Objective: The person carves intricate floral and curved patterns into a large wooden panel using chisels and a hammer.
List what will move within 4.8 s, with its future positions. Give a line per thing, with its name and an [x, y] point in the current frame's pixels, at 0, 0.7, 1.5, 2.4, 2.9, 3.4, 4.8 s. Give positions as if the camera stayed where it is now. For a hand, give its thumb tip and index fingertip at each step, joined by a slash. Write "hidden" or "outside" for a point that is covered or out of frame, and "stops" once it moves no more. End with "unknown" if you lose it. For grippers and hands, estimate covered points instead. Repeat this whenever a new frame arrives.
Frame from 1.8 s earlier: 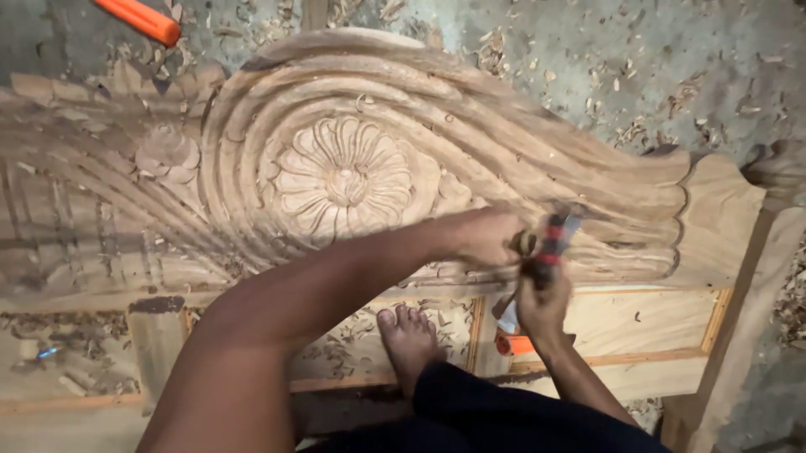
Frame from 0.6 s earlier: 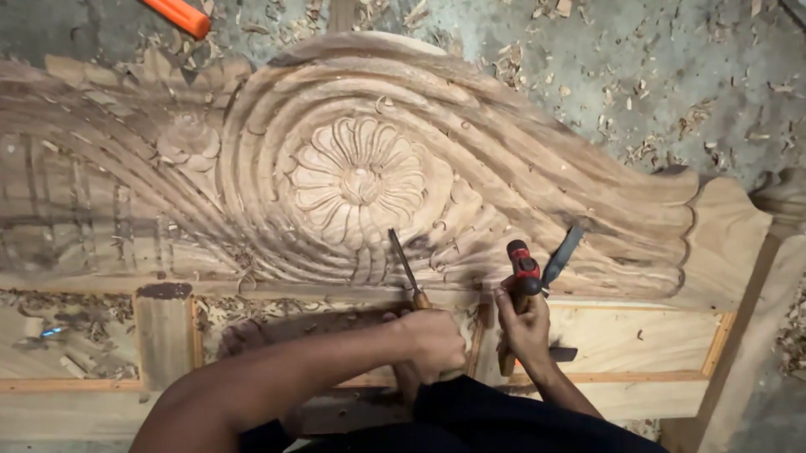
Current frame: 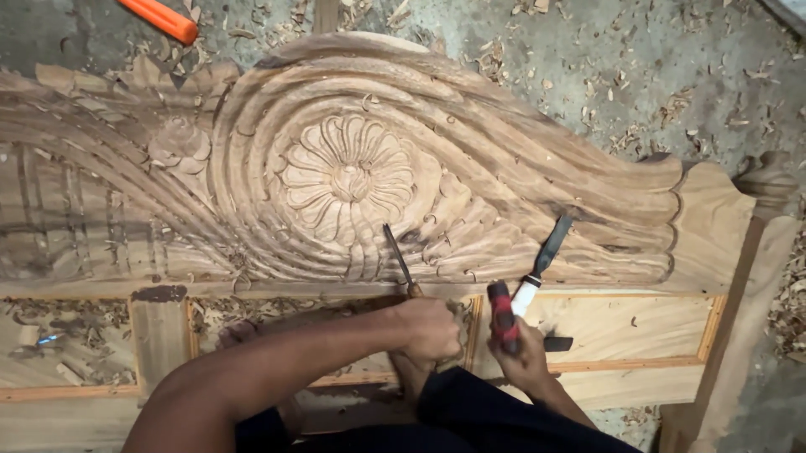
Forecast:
narrow wooden-handled chisel: [413, 288] [422, 284] [427, 283] [439, 264] [441, 260] [439, 255] [413, 259]
red and black ball-peen hammer: [505, 320] [497, 382] [496, 386] [526, 350] [533, 341] [534, 336] [510, 379]
left hand: [422, 362]/[429, 351] [448, 349]/[456, 340] [451, 346]/[457, 335] [481, 319]/[489, 315] [485, 308]/[493, 300] [484, 308]/[496, 298] [439, 326]/[455, 315]
right hand: [491, 338]/[495, 325] [506, 404]/[507, 372] [507, 397]/[508, 374] [528, 391]/[508, 375] [548, 375]/[522, 361] [542, 372]/[519, 354] [493, 377]/[493, 360]

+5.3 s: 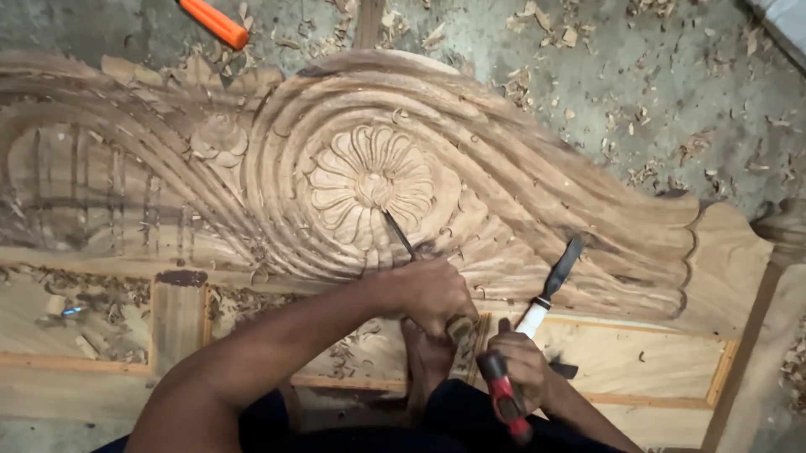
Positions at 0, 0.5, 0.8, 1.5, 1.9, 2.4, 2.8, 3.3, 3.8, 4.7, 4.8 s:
narrow wooden-handled chisel: [418, 260] [413, 260] [394, 302] [364, 187] [397, 287] [387, 292] [381, 289] [396, 291] [409, 287] [428, 266] [427, 268]
red and black ball-peen hammer: [504, 393] [496, 374] [521, 350] [502, 296] [503, 307] [443, 392] [398, 407] [421, 405] [458, 398] [506, 402] [492, 375]
left hand: [436, 328]/[448, 322] [432, 342]/[439, 327] [433, 367]/[448, 353] [402, 197]/[387, 199] [394, 357]/[396, 355] [359, 362]/[366, 351] [352, 359]/[355, 349] [376, 359]/[383, 354] [422, 357]/[415, 347] [455, 334]/[462, 326] [456, 332]/[463, 322]
right hand: [488, 382]/[489, 364] [484, 382]/[485, 362] [517, 334]/[509, 341] [484, 321]/[488, 315] [488, 331]/[491, 322] [455, 407]/[445, 370] [416, 430]/[414, 399] [437, 428]/[441, 398] [472, 425]/[474, 391] [505, 394]/[503, 374] [506, 393]/[502, 370]

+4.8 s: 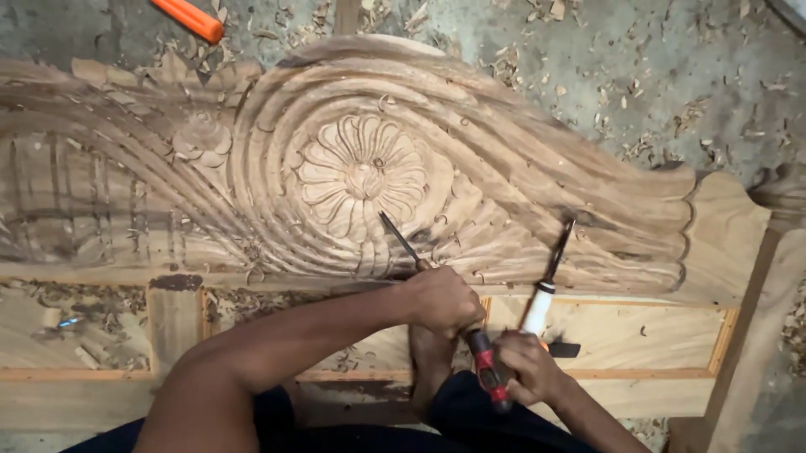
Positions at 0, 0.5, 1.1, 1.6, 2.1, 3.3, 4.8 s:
narrow wooden-handled chisel: [422, 266] [420, 261] [411, 263] [403, 261] [399, 261] [376, 173] [401, 212]
red and black ball-peen hammer: [491, 370] [495, 363] [479, 392] [455, 378] [450, 380] [488, 292] [453, 115]
left hand: [453, 329]/[460, 319] [451, 322]/[461, 315] [430, 329]/[438, 319] [413, 328]/[424, 325] [408, 339]/[409, 334] [386, 114]/[378, 127] [451, 137]/[449, 132]
right hand: [506, 388]/[501, 365] [506, 379]/[501, 358] [488, 391]/[486, 370] [467, 396]/[467, 367] [466, 397]/[460, 361] [493, 311]/[491, 304] [488, 144]/[483, 129]

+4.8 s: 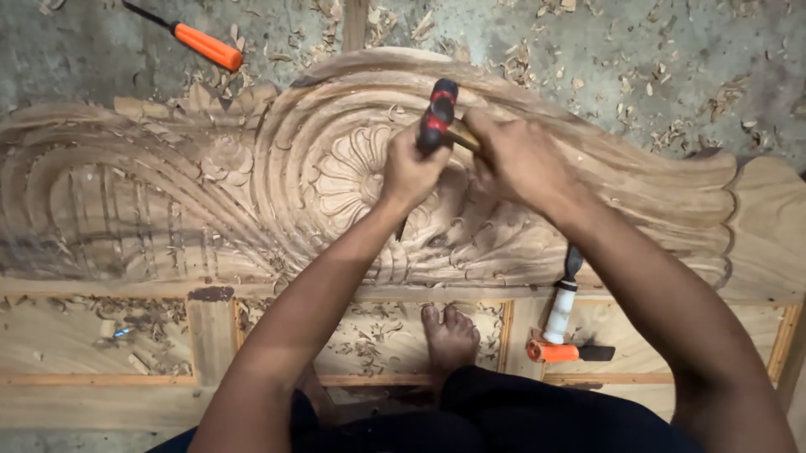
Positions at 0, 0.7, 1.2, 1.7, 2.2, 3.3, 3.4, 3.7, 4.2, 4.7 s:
narrow wooden-handled chisel: [404, 220] [496, 183] [514, 222] [518, 265] [513, 284] [408, 312] [405, 312] [399, 312] [406, 304] [413, 302]
red and black ball-peen hammer: [445, 123] [553, 167] [565, 227] [546, 274] [534, 292] [516, 295] [512, 297] [507, 303] [452, 417] [465, 413]
left hand: [448, 143]/[446, 139] [500, 195]/[500, 187] [514, 233]/[528, 217] [506, 276]/[513, 269] [499, 298]/[508, 292] [401, 386]/[405, 380] [407, 381]/[399, 376] [384, 384]/[393, 374] [393, 374]/[406, 367] [417, 368]/[419, 362]
right hand: [482, 148]/[475, 134] [529, 201]/[532, 182] [540, 247]/[547, 240] [531, 291]/[539, 280] [521, 307]/[529, 291] [497, 310]/[499, 307] [493, 313]/[499, 311] [490, 318]/[495, 316] [469, 442]/[464, 405] [483, 432]/[481, 399]

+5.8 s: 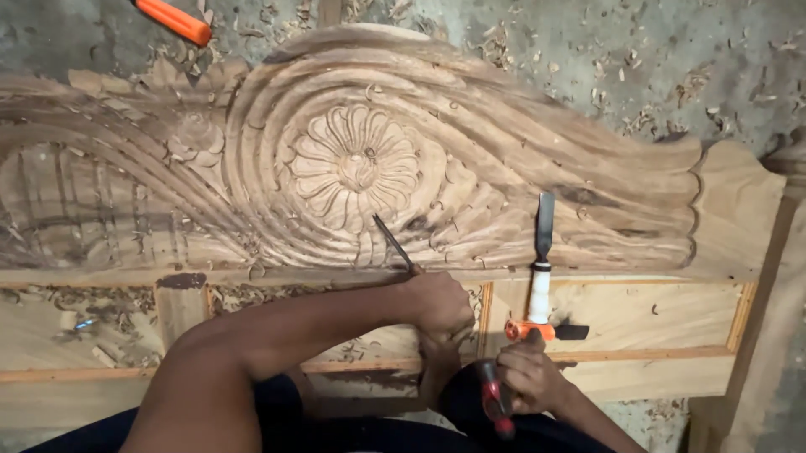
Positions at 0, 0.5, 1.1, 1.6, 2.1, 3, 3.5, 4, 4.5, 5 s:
narrow wooden-handled chisel: [416, 271] [420, 262] [414, 262] [409, 262] [403, 268] [390, 263] [389, 259] [390, 258] [390, 301] [368, 294]
red and black ball-peen hammer: [499, 394] [515, 376] [502, 349] [486, 360] [474, 389] [431, 379] [427, 378] [431, 389] [445, 374] [432, 386]
left hand: [451, 337]/[449, 325] [458, 329]/[460, 311] [450, 320]/[456, 306] [436, 327]/[446, 317] [417, 336]/[428, 328] [391, 337]/[398, 336] [387, 335]/[402, 335] [386, 334]/[404, 335] [382, 374]/[380, 366] [348, 368]/[348, 353]
right hand: [499, 392]/[501, 370] [501, 375]/[507, 372] [502, 364]/[500, 355] [502, 376]/[500, 357] [486, 405]/[480, 371] [453, 407]/[458, 373] [453, 416]/[447, 375] [448, 410]/[439, 367] [458, 397]/[452, 357] [445, 403]/[435, 360]

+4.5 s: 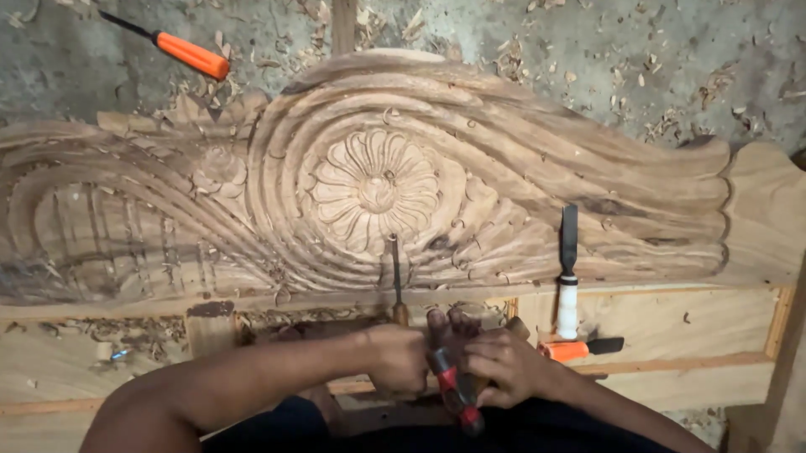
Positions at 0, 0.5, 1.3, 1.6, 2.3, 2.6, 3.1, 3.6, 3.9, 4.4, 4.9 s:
narrow wooden-handled chisel: [401, 312] [379, 306] [375, 311] [378, 308] [376, 308] [376, 305] [387, 303] [393, 299] [397, 291] [403, 287] [404, 281]
red and black ball-peen hammer: [458, 386] [445, 399] [428, 421] [427, 425] [422, 429] [407, 437] [407, 421] [427, 418] [449, 423] [471, 418] [477, 415]
left hand: [396, 386]/[393, 378] [361, 381]/[361, 366] [344, 379]/[351, 370] [349, 381]/[353, 371] [353, 386]/[354, 370] [356, 381]/[356, 369] [377, 375]/[377, 363] [388, 372]/[406, 366] [403, 365]/[404, 354] [412, 363]/[419, 351] [418, 354]/[427, 348]
right hand: [472, 410]/[465, 368] [459, 417]/[447, 372] [449, 441]/[433, 396] [447, 442]/[433, 398] [444, 445]/[439, 401] [434, 452]/[430, 408] [427, 431]/[425, 395] [450, 426]/[451, 392] [460, 421]/[461, 388] [482, 419]/[480, 381] [487, 418]/[481, 378]

